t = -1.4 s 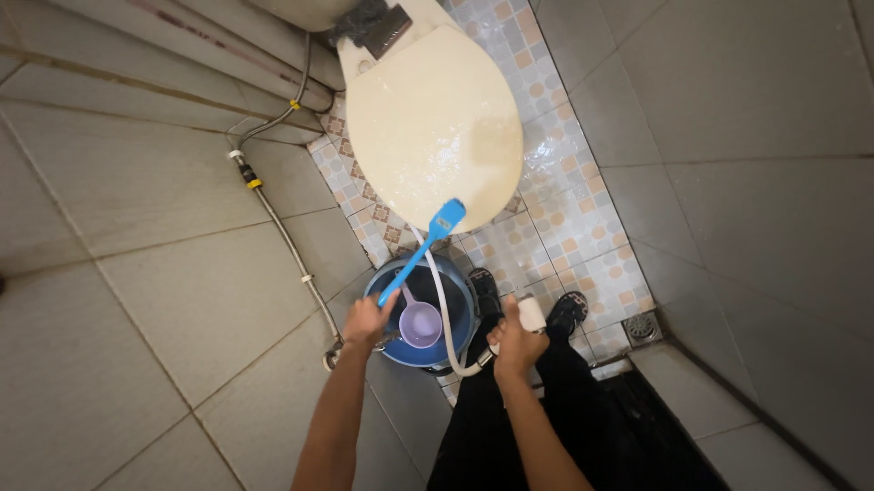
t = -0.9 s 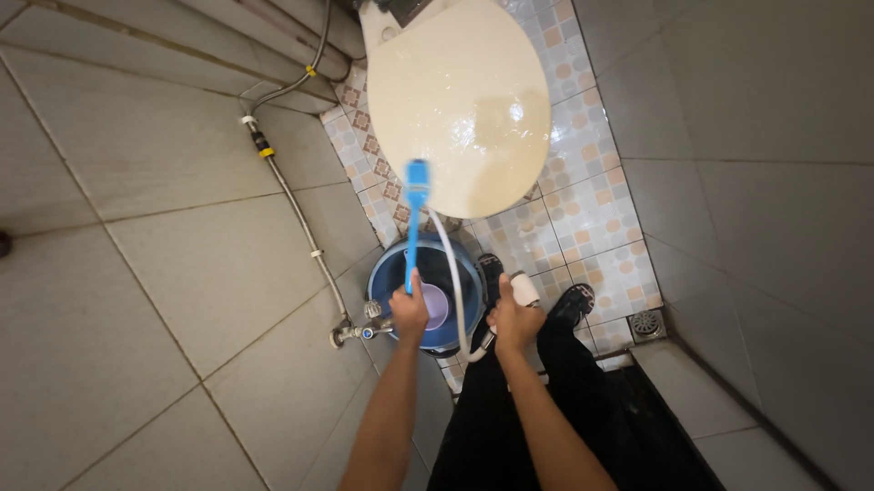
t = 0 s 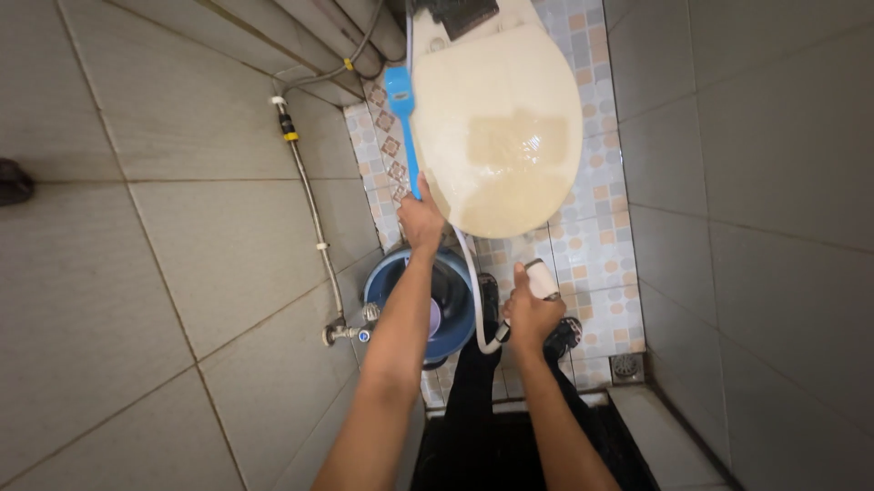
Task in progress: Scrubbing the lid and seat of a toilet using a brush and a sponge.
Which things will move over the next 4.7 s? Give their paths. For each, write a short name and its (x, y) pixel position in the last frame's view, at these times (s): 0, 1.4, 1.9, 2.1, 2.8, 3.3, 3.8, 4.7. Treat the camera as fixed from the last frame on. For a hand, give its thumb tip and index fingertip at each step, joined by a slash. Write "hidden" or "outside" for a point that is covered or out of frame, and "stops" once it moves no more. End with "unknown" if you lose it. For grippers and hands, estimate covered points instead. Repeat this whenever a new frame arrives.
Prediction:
blue toilet brush: (407, 130) (480, 99) (484, 91) (488, 78) (448, 137) (436, 161) (534, 172) (467, 187)
white bidet sprayer with hose: (537, 286) (590, 269) (586, 291) (590, 292) (592, 309) (590, 312) (594, 325) (583, 332)
left hand: (422, 177)/(425, 202) (484, 161)/(480, 188) (491, 145)/(485, 171) (498, 135)/(493, 164) (474, 183)/(473, 210) (468, 202)/(470, 228) (507, 210)/(494, 233) (484, 247)/(482, 268)
right hand: (516, 267)/(513, 281) (571, 248)/(566, 264) (567, 267)/(561, 285) (571, 271)/(566, 286) (572, 279)/(566, 300) (572, 285)/(568, 297) (573, 293)/(567, 308) (566, 310)/(559, 324)

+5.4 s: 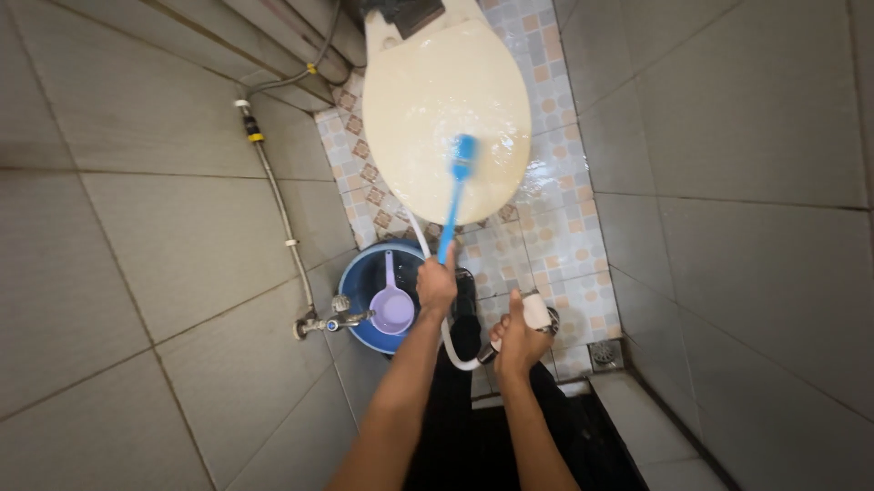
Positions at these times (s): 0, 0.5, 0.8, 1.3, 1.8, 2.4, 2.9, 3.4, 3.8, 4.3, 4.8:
blue toilet brush: (456, 195) (427, 212) (396, 239) (442, 254) (438, 235) (463, 238) (416, 126) (368, 118) (344, 160) (296, 215) (384, 193)
white bidet sprayer with hose: (533, 316) (536, 327) (531, 324) (513, 325) (513, 329) (532, 326) (530, 288) (502, 236) (508, 241) (510, 199) (518, 184)
left hand: (445, 244)/(442, 267) (442, 261)/(441, 284) (415, 277)/(425, 300) (426, 311)/(424, 321) (429, 286)/(420, 296) (442, 282)/(427, 294) (422, 170)/(428, 196) (388, 156)/(404, 185) (368, 232)/(380, 260) (346, 274)/(370, 305) (390, 264)/(394, 293)
right hand: (514, 292)/(511, 308) (517, 300)/(513, 318) (514, 300)/(510, 322) (497, 303)/(496, 323) (496, 309)/(496, 329) (518, 301)/(514, 321) (510, 266)/(509, 281) (480, 218)/(481, 239) (490, 214)/(487, 243) (488, 185)/(496, 208) (504, 164)/(507, 187)

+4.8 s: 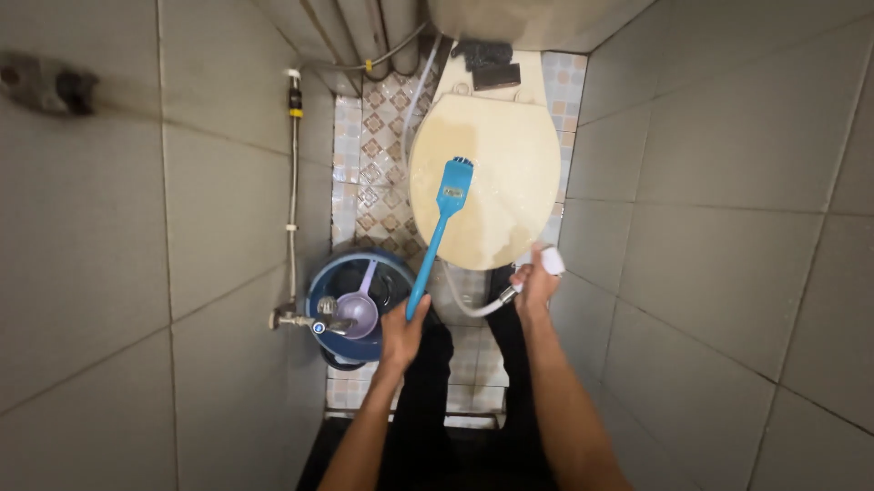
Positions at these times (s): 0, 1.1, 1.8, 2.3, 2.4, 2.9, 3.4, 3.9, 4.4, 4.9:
blue toilet brush: (440, 232) (372, 248) (417, 249) (396, 166) (383, 165) (344, 196) (350, 200) (365, 185) (451, 161) (445, 152)
white bidet sprayer with hose: (546, 265) (503, 267) (515, 286) (425, 217) (416, 217) (405, 233) (409, 235) (418, 224) (484, 211) (608, 171)
dark sponge and scouring pad: (489, 65) (489, 65) (489, 65) (489, 65) (489, 65) (469, 62) (483, 66) (468, 165) (477, 185) (477, 185)
left hand: (426, 297)/(417, 323) (377, 318)/(371, 347) (427, 321)/(418, 334) (428, 243)/(431, 263) (419, 241)/(423, 262) (413, 255)/(422, 270) (416, 250)/(428, 270) (424, 242)/(435, 263) (482, 229)/(479, 226) (473, 217)/(469, 238)
right hand: (541, 244)/(535, 262) (490, 252)/(491, 266) (504, 266)/(499, 281) (493, 160)/(478, 178) (496, 120)/(498, 117) (472, 57)/(469, 51) (504, 88)/(492, 46) (491, 183)/(471, 141) (477, 223)/(471, 203) (587, 167)/(590, 170)

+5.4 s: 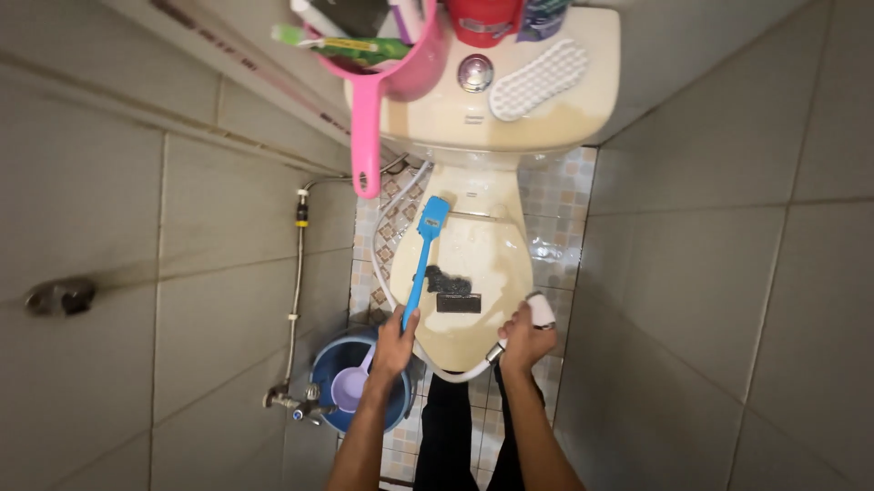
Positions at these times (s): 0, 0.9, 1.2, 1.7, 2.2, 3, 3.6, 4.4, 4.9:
blue toilet brush: (423, 255) (446, 209) (443, 212) (426, 209) (463, 213) (433, 211) (471, 211) (452, 206) (447, 215)
white bidet sprayer with hose: (538, 315) (524, 317) (510, 318) (505, 313) (513, 326) (511, 323) (519, 330) (524, 335) (533, 328)
left hand: (416, 307)/(413, 318) (427, 241)/(412, 256) (428, 251)/(415, 266) (415, 253)/(406, 269) (451, 251)/(437, 268) (418, 249)/(407, 271) (455, 239)/(438, 262) (431, 232)/(410, 255) (425, 238)/(402, 251)
right hand: (526, 302)/(521, 314) (511, 303)/(508, 310) (497, 303)/(495, 312) (492, 302)/(490, 312) (500, 310)/(496, 319) (498, 310)/(494, 321) (507, 315)/(504, 321) (510, 319)/(506, 329) (522, 313)/(512, 323)

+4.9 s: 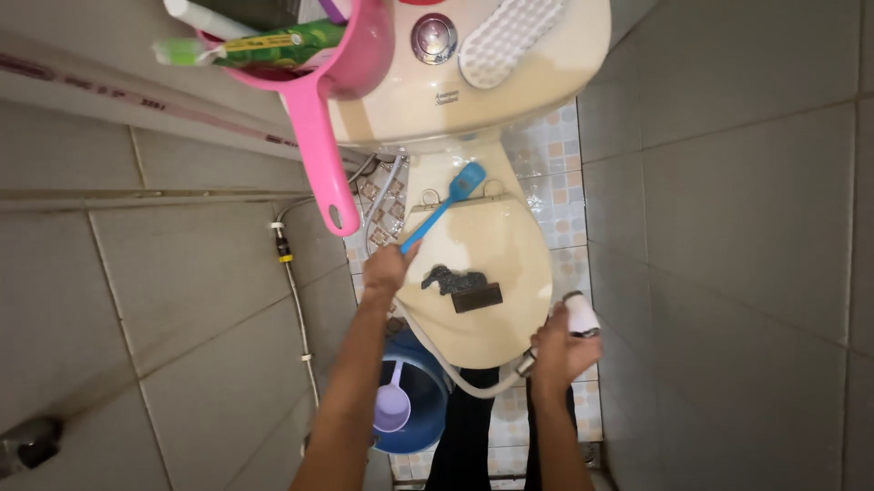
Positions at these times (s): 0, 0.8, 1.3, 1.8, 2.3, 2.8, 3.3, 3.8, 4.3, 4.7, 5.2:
blue toilet brush: (440, 209) (442, 199) (391, 216) (474, 195) (484, 191) (473, 198) (451, 205) (451, 202) (465, 195) (455, 202) (432, 214)
white bidet sprayer with hose: (578, 318) (547, 319) (561, 323) (594, 315) (606, 320) (594, 321) (577, 320) (571, 318) (562, 311) (561, 312) (549, 310)
left hand: (423, 241)/(402, 261) (428, 238)/(411, 264) (387, 258)/(385, 282) (447, 217)/(414, 229) (461, 213)/(427, 225) (451, 226)/(415, 240) (426, 232)/(396, 251) (425, 229)/(400, 252) (441, 231)/(419, 251) (436, 238)/(424, 267) (432, 258)/(423, 285)
right hand: (560, 303)/(552, 318) (530, 312)/(531, 330) (542, 308)/(537, 328) (573, 303)/(562, 323) (586, 310)/(578, 328) (576, 312)/(572, 328) (560, 308)/(555, 326) (555, 305)/(549, 320) (543, 300)/(539, 319) (543, 299)/(542, 315) (532, 302)/(531, 318)

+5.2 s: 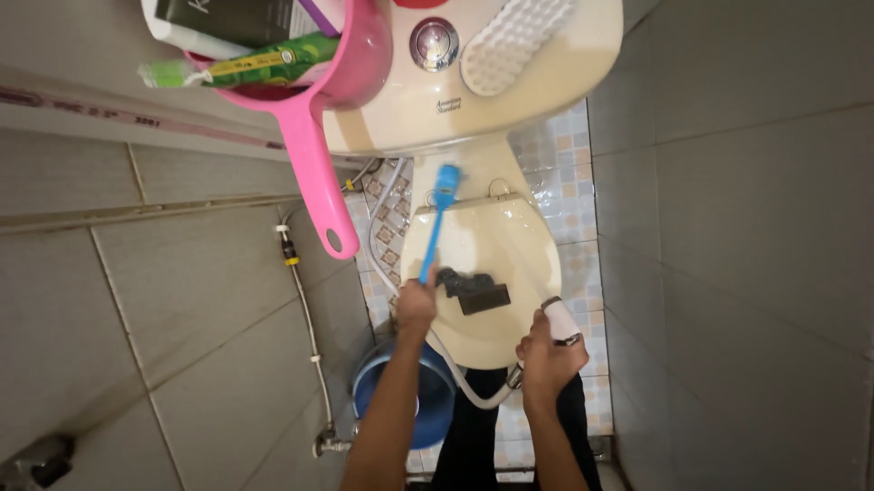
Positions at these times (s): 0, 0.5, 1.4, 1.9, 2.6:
white bidet sprayer with hose: (559, 323) (570, 334) (579, 341) (574, 356) (580, 344)
left hand: (439, 266)/(431, 292) (438, 246)/(422, 275) (422, 243)/(403, 260) (429, 243)/(414, 265) (434, 260)/(431, 287)
right hand: (541, 315)/(540, 331) (550, 319)/(548, 335) (560, 328)/(558, 334) (555, 343)/(561, 341) (554, 334)/(556, 338)

